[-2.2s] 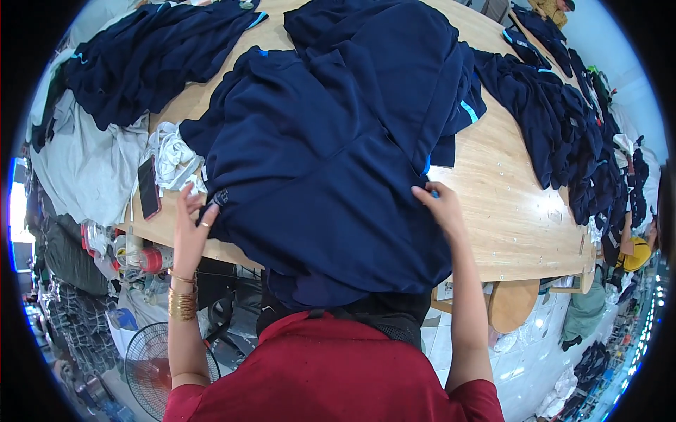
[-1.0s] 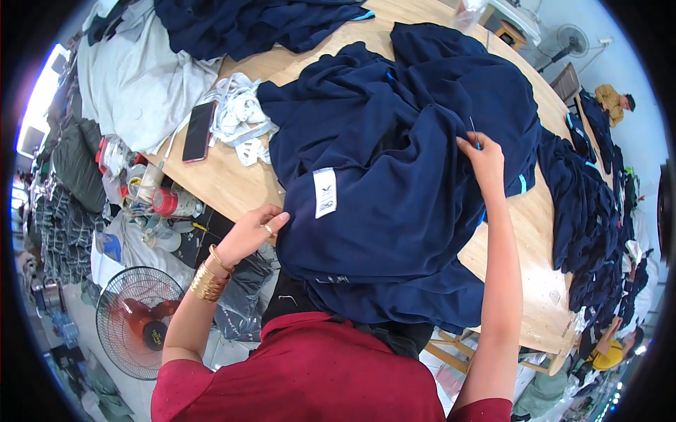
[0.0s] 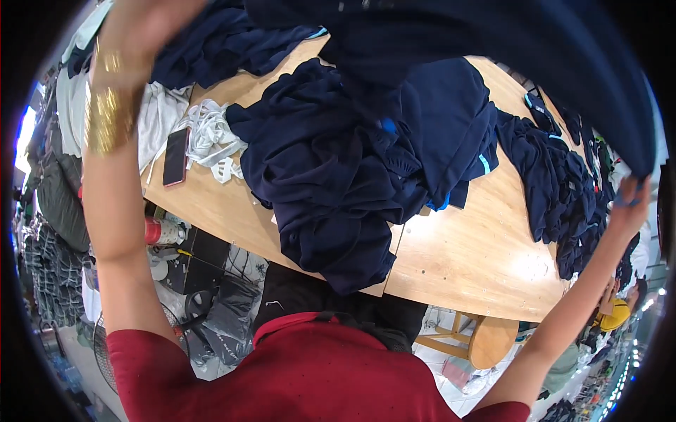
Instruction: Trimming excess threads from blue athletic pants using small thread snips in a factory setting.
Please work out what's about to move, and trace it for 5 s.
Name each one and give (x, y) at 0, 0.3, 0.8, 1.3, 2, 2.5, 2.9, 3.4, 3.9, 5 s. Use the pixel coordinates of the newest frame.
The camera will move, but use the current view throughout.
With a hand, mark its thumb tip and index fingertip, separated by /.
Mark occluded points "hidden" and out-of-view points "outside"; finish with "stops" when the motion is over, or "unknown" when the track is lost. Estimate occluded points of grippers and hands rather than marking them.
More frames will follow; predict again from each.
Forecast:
navy athletic shorts with blue stripes: (454, 37) (364, 181) (359, 178) (379, 180) (369, 177) (370, 162) (364, 168) (357, 194) (364, 194) (360, 216)
blue thread snips: (630, 200) (481, 263) (466, 238) (470, 232) (468, 245) (470, 229) (509, 245) (506, 282) (475, 303) (482, 304)
right hand: (644, 186)/(639, 183) (472, 262)/(471, 259) (450, 232)/(453, 231) (453, 221)/(456, 222) (454, 238)/(457, 235) (460, 223)/(460, 228) (500, 233)/(497, 235) (503, 269)/(500, 270) (468, 295)/(470, 299) (476, 301)/(480, 304)

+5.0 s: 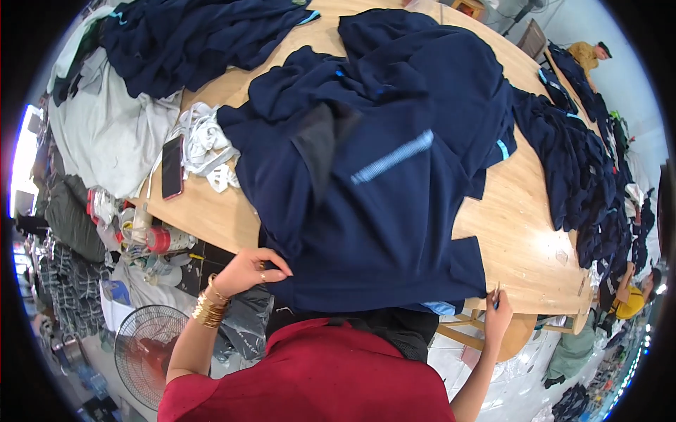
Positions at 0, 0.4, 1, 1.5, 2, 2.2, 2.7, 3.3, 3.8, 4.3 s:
navy athletic shorts with blue stripes: (364, 216) (363, 222) (372, 225) (422, 274) (467, 301) (432, 250) (442, 193) (394, 200) (397, 256) (455, 181)
blue thread snips: (496, 298) (500, 263) (502, 236) stops
left hand: (282, 274)/(286, 271) (284, 262)/(273, 234) (371, 290)/(380, 271) (456, 274)/(449, 268) (513, 329)/(509, 323) (408, 215)/(409, 172) (374, 222)/(364, 187) (271, 144)/(290, 150) outside/(494, 413) (300, 102)/(307, 86)
right hand: (491, 294)/(495, 296) (490, 270)/(499, 258) (401, 262)/(397, 249) (501, 274)/(502, 269) (464, 294)/(458, 283) (457, 273)/(451, 259) (488, 100)/(466, 99) (579, 232)/(578, 221) (503, 237)/(505, 223) (618, 261)/(625, 252)

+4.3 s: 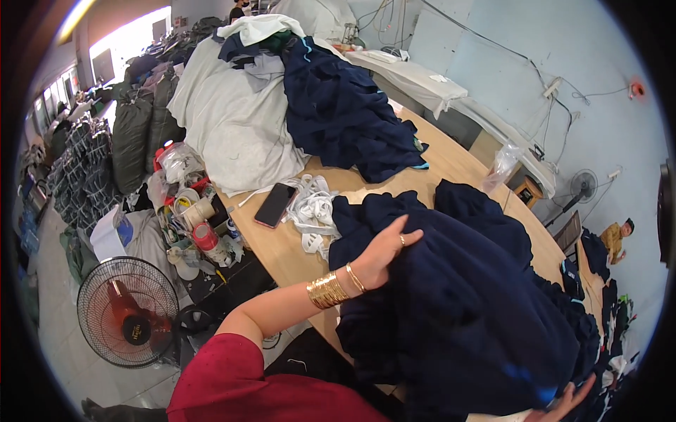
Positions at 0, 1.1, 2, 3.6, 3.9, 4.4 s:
navy athletic shorts with blue stripes: (475, 316) (462, 322) (474, 113) (482, 253) stops
left hand: (427, 235)/(424, 226) (461, 230)/(472, 237) (375, 20)/(379, 16) (115, 244)/(117, 236) unknown
right hand: (576, 379)/(583, 374) (572, 370)/(571, 358) (535, 71)/(535, 46) (407, 389)/(410, 377) (410, 389)/(413, 376) (438, 372)/(440, 363)

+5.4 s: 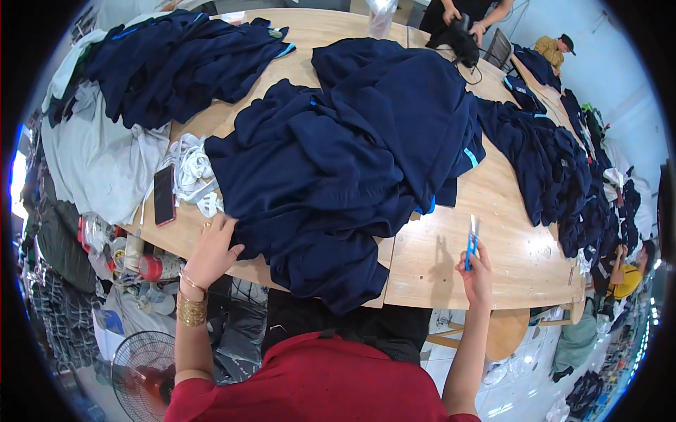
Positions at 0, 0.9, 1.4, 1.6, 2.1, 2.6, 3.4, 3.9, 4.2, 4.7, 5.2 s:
navy athletic shorts with blue stripes: (317, 185) (316, 192) (324, 180) (326, 184) (317, 177) (311, 175) (358, 155) (387, 201) (352, 225) (358, 232) (360, 233)
blue thread snips: (471, 245) (450, 187) (382, 211) (406, 228) (429, 281) (427, 279) (402, 301) (366, 329) (393, 313) (488, 311) (477, 263)
left hand: (250, 247)/(248, 229) (318, 231)/(327, 200) (320, 227)/(323, 198) (313, 224)/(317, 197) (311, 228)/(321, 200) (317, 215)/(317, 190) (263, 64)/(286, 30) (251, 85)/(271, 65) (245, 185)/(245, 161) (282, 217)/(287, 202) (276, 214)/(282, 199)
right hand: (473, 252)/(473, 238) (437, 176)/(433, 181) (369, 209)/(369, 190) (402, 225)/(404, 208) (436, 288)/(442, 271) (434, 285)/(439, 269) (505, 150)/(503, 130) (361, 310)/(356, 283) (385, 308)/(387, 296) (483, 303)/(488, 299) (477, 259)/(480, 256)

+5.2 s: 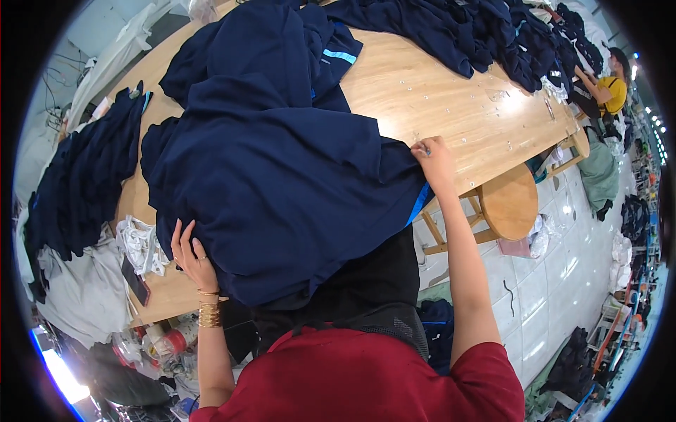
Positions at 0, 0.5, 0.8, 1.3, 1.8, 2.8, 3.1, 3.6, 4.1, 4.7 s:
navy athletic shorts with blue stripes: (280, 200) (280, 194) (283, 195) (260, 192) (256, 199) (250, 196) stops
blue thread snips: (425, 150) (487, 186) (439, 171) (379, 263) (394, 268) (382, 251) stops
left hand: (194, 239)/(192, 223) (190, 240)/(187, 223) (192, 230)/(187, 215) (349, 212)/(355, 228) (323, 219)/(345, 221) (342, 244)/(332, 211) (345, 244)/(336, 211) (347, 246)/(340, 212) stops
right hand: (421, 147)/(422, 141) (474, 185)/(477, 179) (432, 171)/(437, 164) (376, 246)/(366, 236) (376, 243)/(378, 235) (370, 256)/(374, 230) (368, 258)/(381, 236) (367, 259)/(383, 245) stops

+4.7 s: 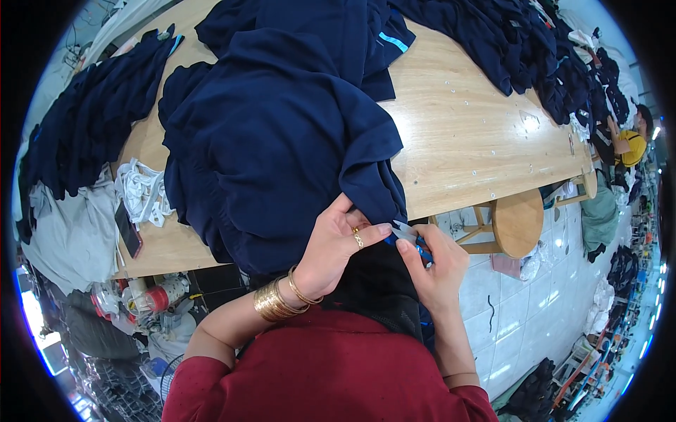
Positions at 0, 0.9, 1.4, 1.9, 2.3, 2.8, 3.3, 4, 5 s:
blue thread snips: (410, 237) (440, 236) (409, 234) (408, 233) (411, 233) (407, 234) (410, 234) (398, 133) (435, 176)
left hand: (389, 230)/(384, 191) (386, 226)/(383, 190) (379, 221)/(376, 185) (381, 222)/(384, 189) (384, 222)/(390, 189) (380, 221)/(389, 187) (373, 221)/(383, 189) (307, 210)/(302, 176) (356, 179)/(360, 169)
right hand: (399, 240)/(415, 235) (413, 230)/(422, 215) (397, 240)/(413, 228) (397, 241)/(417, 226) (397, 241)/(414, 227) (395, 239)/(405, 229) (401, 234)/(414, 226) (392, 137)/(398, 125) (425, 174)/(424, 171)

